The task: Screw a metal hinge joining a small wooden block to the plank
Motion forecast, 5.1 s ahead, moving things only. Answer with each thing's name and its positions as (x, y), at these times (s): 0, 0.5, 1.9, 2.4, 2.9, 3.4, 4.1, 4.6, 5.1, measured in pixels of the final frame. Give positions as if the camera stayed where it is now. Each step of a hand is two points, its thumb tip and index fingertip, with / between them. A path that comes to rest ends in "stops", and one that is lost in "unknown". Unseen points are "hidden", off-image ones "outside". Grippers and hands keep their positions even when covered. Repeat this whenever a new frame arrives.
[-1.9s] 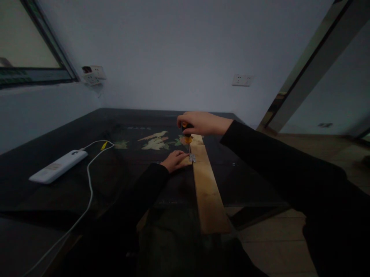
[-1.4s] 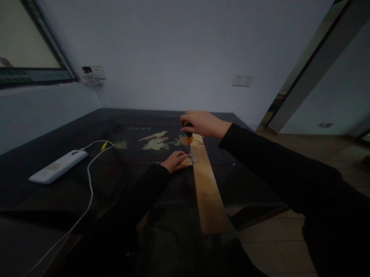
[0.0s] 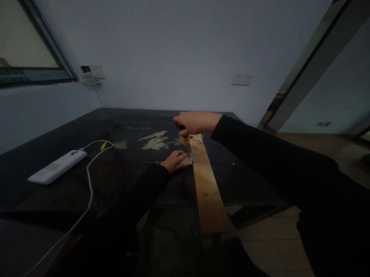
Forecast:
right hand: (180, 135)/(176, 129) (176, 129)/(183, 124) (178, 135)/(175, 127) (179, 135)/(178, 127) (181, 131)/(187, 125) (180, 137)/(178, 129) (179, 133)/(181, 126) (180, 133)/(177, 125) (182, 130)/(178, 124)

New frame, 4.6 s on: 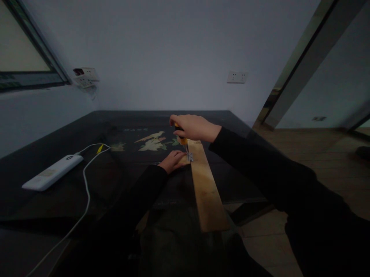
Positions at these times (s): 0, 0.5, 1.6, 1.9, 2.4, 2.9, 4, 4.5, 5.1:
yellow and black screwdriver: (183, 140) (185, 139) (184, 139) (183, 140) (183, 139) (185, 139) (222, 145) (223, 147) (224, 148)
left hand: (185, 164)/(188, 155) (185, 164)/(188, 155) (185, 164)/(188, 155) (185, 164)/(188, 155) (185, 164)/(188, 154) (185, 164)/(188, 155) (185, 165)/(188, 152) (181, 155)/(184, 150) (180, 170)/(179, 167)
right hand: (175, 133)/(172, 125) (177, 130)/(173, 124) (176, 132)/(174, 126) (172, 131)/(174, 123) (172, 131)/(175, 122) (174, 131)/(177, 123) (235, 138)/(236, 142) (236, 143)/(236, 146) (237, 143)/(237, 146)

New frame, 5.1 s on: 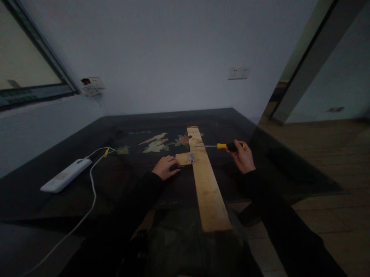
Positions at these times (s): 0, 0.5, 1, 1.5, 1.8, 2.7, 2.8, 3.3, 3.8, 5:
yellow and black screwdriver: (223, 146) (222, 147) (222, 146) (222, 146) (222, 146) (222, 146) (222, 147) (223, 145) (215, 144) (191, 140)
small metal screw: (181, 167) (181, 167) (180, 167) (181, 169) (183, 167) (189, 155) stops
left hand: (180, 170)/(179, 167) (177, 170)/(176, 166) (177, 170)/(176, 168) (178, 170)/(179, 169) (179, 169)/(179, 168) (189, 155)/(188, 156) (189, 156)/(188, 157) (189, 158)/(189, 158) stops
right hand: (235, 141)/(237, 143) (235, 141)/(236, 144) (235, 141)/(236, 144) (235, 141)/(236, 144) (235, 141)/(236, 144) (235, 141)/(237, 144) (235, 141)/(237, 144) (237, 138)/(238, 140) (227, 133)/(229, 133) (188, 135)/(189, 128)

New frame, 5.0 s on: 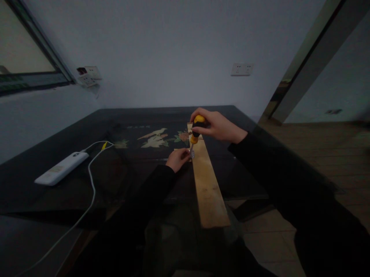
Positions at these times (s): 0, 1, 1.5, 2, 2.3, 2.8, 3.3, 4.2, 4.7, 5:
yellow and black screwdriver: (195, 136) (190, 133) (187, 130) (187, 131) (186, 131) (185, 133) (185, 133) (185, 133) (184, 134) (181, 135)
right hand: (192, 131)/(193, 123) (184, 125)/(185, 118) (180, 118)/(181, 114) (183, 124)/(181, 115) (181, 127)/(181, 115) (180, 128)/(177, 121) (178, 124)/(176, 120) (177, 124)/(175, 120) (176, 126)/(173, 123) (175, 128)/(168, 125)

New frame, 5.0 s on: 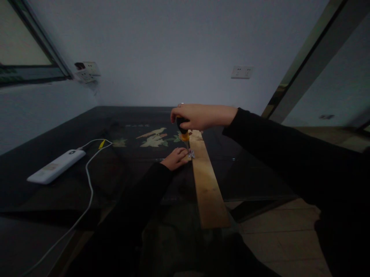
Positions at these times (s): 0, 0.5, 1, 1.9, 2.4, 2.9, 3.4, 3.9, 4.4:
right hand: (179, 128)/(172, 124) (178, 123)/(180, 118) (181, 124)/(186, 121) (175, 131)/(173, 127) (173, 129)/(172, 127) (170, 130)/(171, 126) (175, 131)/(171, 129) (179, 129)/(173, 127) (179, 132)/(173, 127)

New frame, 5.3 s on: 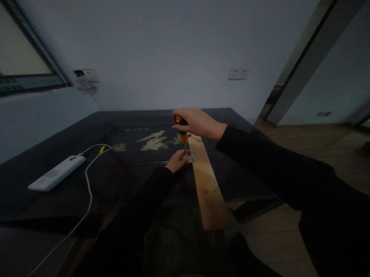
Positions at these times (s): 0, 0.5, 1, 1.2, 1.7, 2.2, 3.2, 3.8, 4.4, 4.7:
yellow and black screwdriver: (183, 137) (229, 126) (253, 153) (256, 154) (254, 155) stops
left hand: (188, 158)/(191, 152) (189, 158)/(191, 152) (196, 162)/(194, 150) (196, 161)/(194, 151) (195, 161)/(193, 150) (194, 162)/(193, 151) stops
right hand: (174, 128)/(174, 122) (244, 121)/(251, 124) (262, 159)/(259, 155) (261, 160)/(256, 156) (258, 165)/(253, 157) (204, 150)/(202, 147) unknown

